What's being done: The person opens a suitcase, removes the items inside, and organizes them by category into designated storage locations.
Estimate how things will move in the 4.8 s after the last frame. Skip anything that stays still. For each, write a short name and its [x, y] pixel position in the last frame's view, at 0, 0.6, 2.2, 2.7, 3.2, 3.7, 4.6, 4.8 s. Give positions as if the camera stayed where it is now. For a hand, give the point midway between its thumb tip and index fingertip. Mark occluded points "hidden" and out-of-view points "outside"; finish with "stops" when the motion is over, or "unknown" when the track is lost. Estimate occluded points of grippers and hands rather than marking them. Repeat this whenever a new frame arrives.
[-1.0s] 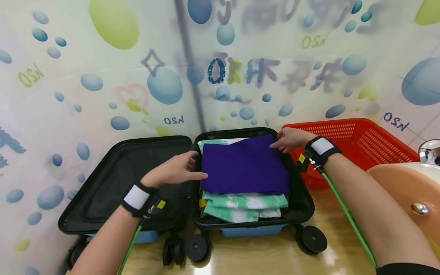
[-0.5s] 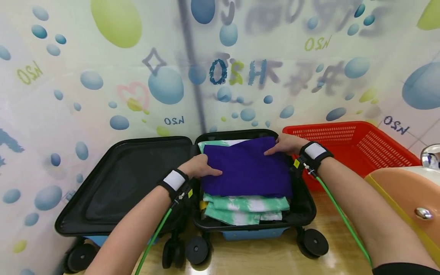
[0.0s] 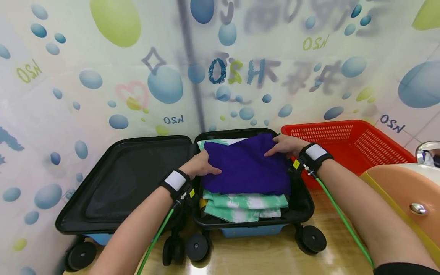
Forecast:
folded purple garment: [246, 167] [249, 157] [332, 143] [332, 154] [350, 149] stops
green and white tie-dye garment: [244, 205] [244, 205] [244, 205] [244, 205] [244, 205] [244, 205] [243, 177] [242, 177]
left hand: [221, 163] [224, 154] [316, 152] [316, 155] [264, 143] [225, 172] [231, 184] [231, 184]
right hand: [271, 151] [279, 140] [368, 115] unknown

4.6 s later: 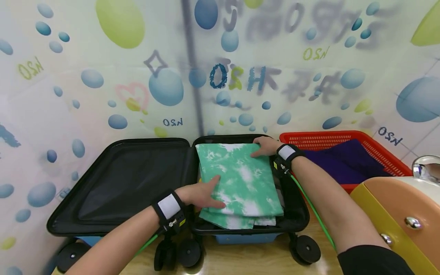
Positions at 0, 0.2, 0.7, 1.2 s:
left hand: [228, 189] [228, 189] [224, 174] unknown
right hand: [258, 152] [257, 152] [269, 152] unknown

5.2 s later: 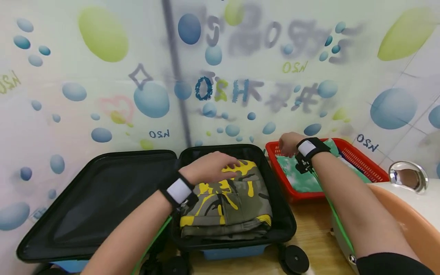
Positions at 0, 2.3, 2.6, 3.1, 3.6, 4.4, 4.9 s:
yellow and gray camouflage garment: [227, 200] [232, 189] [232, 189] [228, 193] [225, 196] [228, 181] [272, 156]
left hand: [245, 173] [199, 203] [201, 199] [206, 201] [201, 207] [200, 190] [235, 167]
right hand: [286, 153] [255, 164] [253, 164] [247, 176] [249, 183] [258, 161] [306, 135]

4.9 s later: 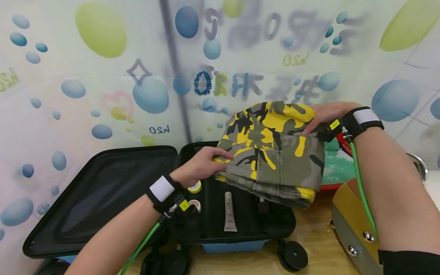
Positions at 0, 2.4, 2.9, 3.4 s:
yellow and gray camouflage garment: [272, 151] hidden hidden [318, 151]
left hand: [235, 163] [298, 197] [206, 207] [192, 237]

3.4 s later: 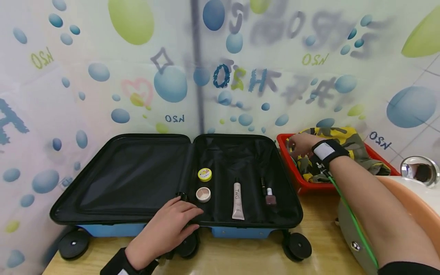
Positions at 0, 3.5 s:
white cosmetics organizer with chrome handles: [406, 222] [383, 213]
left hand: [206, 221] [232, 218]
right hand: [297, 151] [411, 180]

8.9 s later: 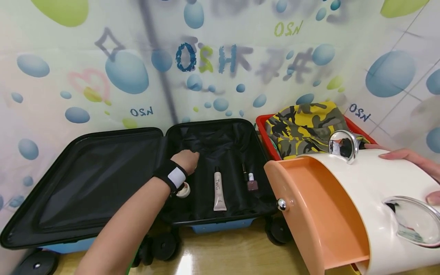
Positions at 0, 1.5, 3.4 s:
small round yellow jar: hidden [317, 178] [310, 204]
white cosmetics organizer with chrome handles: hidden [387, 209] [377, 207]
left hand: [201, 165] [324, 183] [194, 186]

